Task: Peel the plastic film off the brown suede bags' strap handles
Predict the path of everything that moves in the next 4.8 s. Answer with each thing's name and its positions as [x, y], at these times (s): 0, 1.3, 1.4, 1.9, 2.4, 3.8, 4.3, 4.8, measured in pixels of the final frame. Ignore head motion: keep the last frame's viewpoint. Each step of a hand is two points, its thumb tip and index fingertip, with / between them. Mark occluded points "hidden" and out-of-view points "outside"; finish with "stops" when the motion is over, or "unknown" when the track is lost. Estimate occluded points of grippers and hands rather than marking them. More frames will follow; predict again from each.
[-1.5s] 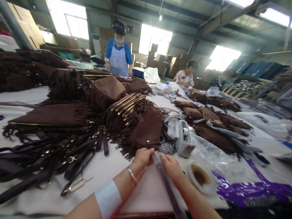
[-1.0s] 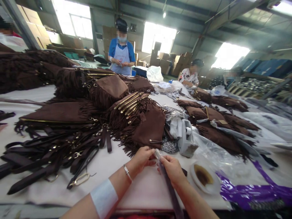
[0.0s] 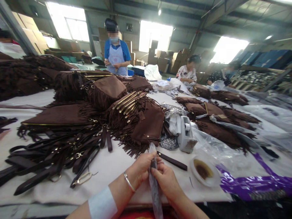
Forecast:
long clear plastic strap sleeve: [154, 181] [151, 181] [152, 183] [147, 178] [133, 182] [146, 154] stops
left hand: [155, 150]/[156, 156] [151, 136]/[152, 143] [151, 136]/[152, 143] [146, 140]/[152, 148] [146, 155]/[146, 159] [144, 158]/[145, 165] [145, 157]/[145, 165] [143, 160]/[144, 168]
right hand: [150, 168]/[152, 172] [155, 189]/[154, 197] [152, 177]/[152, 187] [143, 176]/[144, 185] [150, 155]/[146, 153] [185, 135]/[182, 133] [193, 138]/[192, 140] [180, 153]/[181, 158]

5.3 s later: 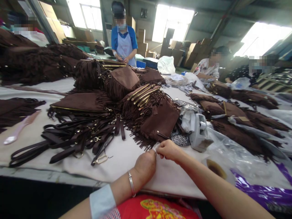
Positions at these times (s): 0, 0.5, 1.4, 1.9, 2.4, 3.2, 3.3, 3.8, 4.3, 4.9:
long clear plastic strap sleeve: [156, 147] [156, 146] [148, 175] [154, 174] [163, 180] [166, 180] [166, 180] [159, 180] [159, 178] [154, 178]
left hand: [151, 157]/[154, 158] [151, 155]/[154, 155] [159, 154]/[157, 156] [155, 151]/[157, 154] [162, 157]/[163, 162] [162, 158]/[159, 161] [162, 157]/[159, 161] [158, 156]/[158, 161] [158, 153]/[159, 159] [163, 157]/[164, 166]
right hand: [158, 151]/[159, 156] [158, 152]/[159, 156] [157, 156]/[158, 158] [161, 158]/[158, 158] [164, 161]/[161, 159] [165, 162]/[163, 161] [165, 161]/[163, 160] [160, 161]/[164, 148] [161, 161]/[167, 146] [166, 153]/[162, 161]

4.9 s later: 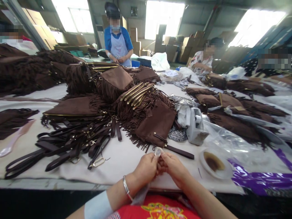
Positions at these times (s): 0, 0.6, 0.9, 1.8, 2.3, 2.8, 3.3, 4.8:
long clear plastic strap sleeve: [148, 176] [144, 149] [128, 136] [122, 134] stops
small clear plastic sleeve: hidden hidden hidden hidden [237, 144] [239, 154] [162, 149] [163, 161]
left hand: [159, 155]/[161, 163] [147, 150]/[142, 154] [137, 138]/[135, 136] [155, 143]/[156, 143] [153, 140]/[153, 145] [156, 146]/[153, 148] [158, 145]/[156, 151] [161, 154]/[157, 152]
right hand: [161, 150]/[158, 158] [164, 143]/[164, 139] [158, 145]/[153, 133] [167, 165]/[160, 158] [237, 148]/[233, 148] [240, 150]/[239, 153] [167, 155]/[164, 159] [165, 145]/[165, 150]

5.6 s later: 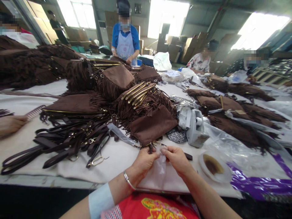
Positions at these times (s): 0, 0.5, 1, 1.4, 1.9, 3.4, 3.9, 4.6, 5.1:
small clear plastic sleeve: [160, 167] [168, 183] [166, 181] [165, 170] [159, 165] [161, 170] [159, 172] [161, 169] [152, 162]
left hand: [162, 152]/[158, 153] [157, 147]/[157, 148] [158, 148]/[157, 152] [153, 145]/[155, 150] [149, 142]/[149, 142] [161, 153]/[156, 159] [159, 149]/[158, 156] [149, 147]/[149, 153] [150, 148]/[152, 156]
right hand: [161, 150]/[162, 156] [163, 163]/[168, 171] [161, 161]/[165, 171] [158, 148]/[159, 158] [155, 146]/[159, 156] [150, 145]/[155, 150] [153, 147]/[155, 151] [150, 148]/[151, 155] [148, 147]/[149, 151]

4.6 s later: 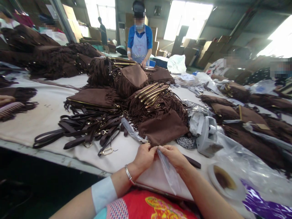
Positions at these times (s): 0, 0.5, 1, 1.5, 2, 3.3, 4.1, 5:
small clear plastic sleeve: [168, 169] [159, 161] [155, 155] [153, 151] [151, 151] [146, 162] [143, 148] [145, 149]
left hand: [158, 146]/[157, 152] [159, 148]/[159, 155] [156, 150]/[152, 152] [153, 148]/[154, 145] [152, 150]/[152, 155] [152, 151]/[153, 156] [143, 152]/[146, 147] [146, 149]/[148, 155]
right hand: [159, 147]/[159, 154] [157, 146]/[157, 150] [155, 145]/[156, 151] [154, 144]/[153, 147] [154, 148]/[152, 149] [160, 138]/[156, 143] [151, 147]/[151, 151] [150, 151]/[145, 150]

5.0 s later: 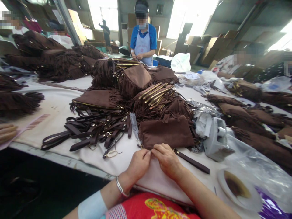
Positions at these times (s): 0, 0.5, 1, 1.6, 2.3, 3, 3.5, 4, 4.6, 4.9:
small clear plastic sleeve: [150, 152] [152, 150] [152, 150] [152, 152] [153, 156] [153, 158] [153, 158] [147, 175] [151, 178] [152, 182]
left hand: [151, 153]/[153, 159] [153, 153]/[154, 152] [153, 153]/[152, 151] [152, 155]/[153, 153] [151, 161]/[153, 161] [152, 161]/[151, 164] [153, 157]/[152, 165] [151, 157]/[152, 164] [157, 161]/[155, 174] [157, 160]/[157, 170]
right hand: [155, 155]/[150, 154] [248, 142]/[243, 143] [233, 143]/[232, 146] [223, 157]/[222, 161] [153, 153]/[158, 160] [156, 163]/[156, 164] [155, 160]/[156, 160] [155, 158]/[156, 161] [154, 158]/[155, 169] [156, 156]/[154, 159]

